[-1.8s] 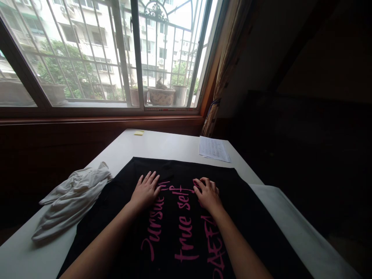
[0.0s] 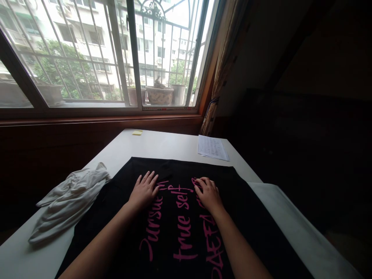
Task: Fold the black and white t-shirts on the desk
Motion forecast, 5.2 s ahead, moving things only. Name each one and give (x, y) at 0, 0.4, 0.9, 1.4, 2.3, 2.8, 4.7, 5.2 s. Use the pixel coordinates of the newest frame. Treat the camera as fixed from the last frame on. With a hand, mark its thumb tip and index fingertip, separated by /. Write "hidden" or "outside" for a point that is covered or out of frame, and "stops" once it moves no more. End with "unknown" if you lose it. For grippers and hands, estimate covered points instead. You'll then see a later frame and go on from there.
black t-shirt with pink lettering: (181, 225) (181, 225) (181, 225) (181, 225) (181, 225) (181, 225) (187, 268) (190, 278)
right hand: (197, 186)/(196, 181) (197, 187)/(195, 181) (198, 186)/(196, 180) (199, 186)/(197, 183) (203, 183)/(200, 183) (227, 168)/(223, 166) unknown

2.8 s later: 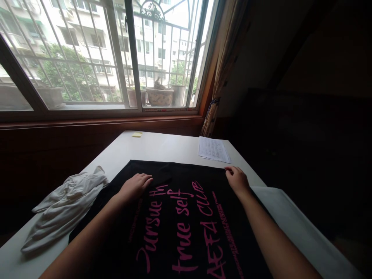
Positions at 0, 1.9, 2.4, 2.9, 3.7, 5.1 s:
black t-shirt with pink lettering: (179, 231) outside outside outside outside outside
left hand: (152, 179)/(153, 177) outside/(46, 265) outside outside outside outside

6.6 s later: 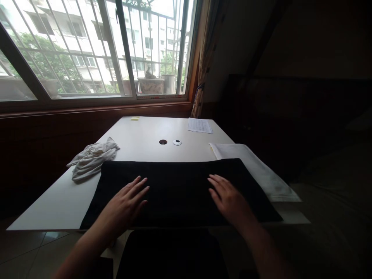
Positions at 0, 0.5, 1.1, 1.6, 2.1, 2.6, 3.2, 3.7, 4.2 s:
left hand: (144, 203)/(151, 189) (136, 187)/(136, 174) (139, 171)/(136, 161) (130, 166)/(127, 159) stops
right hand: (213, 191)/(208, 180) (189, 203)/(188, 185) (203, 180)/(205, 168) (228, 164)/(229, 159) (234, 163)/(234, 160) (238, 164)/(241, 162) (238, 163)/(244, 168) (239, 163)/(244, 166) (239, 160)/(243, 165)

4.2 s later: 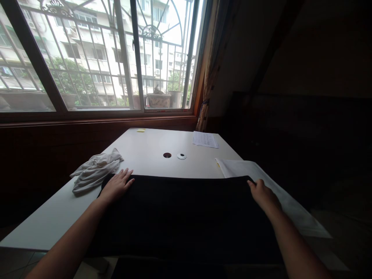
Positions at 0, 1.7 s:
left hand: (133, 180)/(132, 171) (160, 236)/(173, 220)

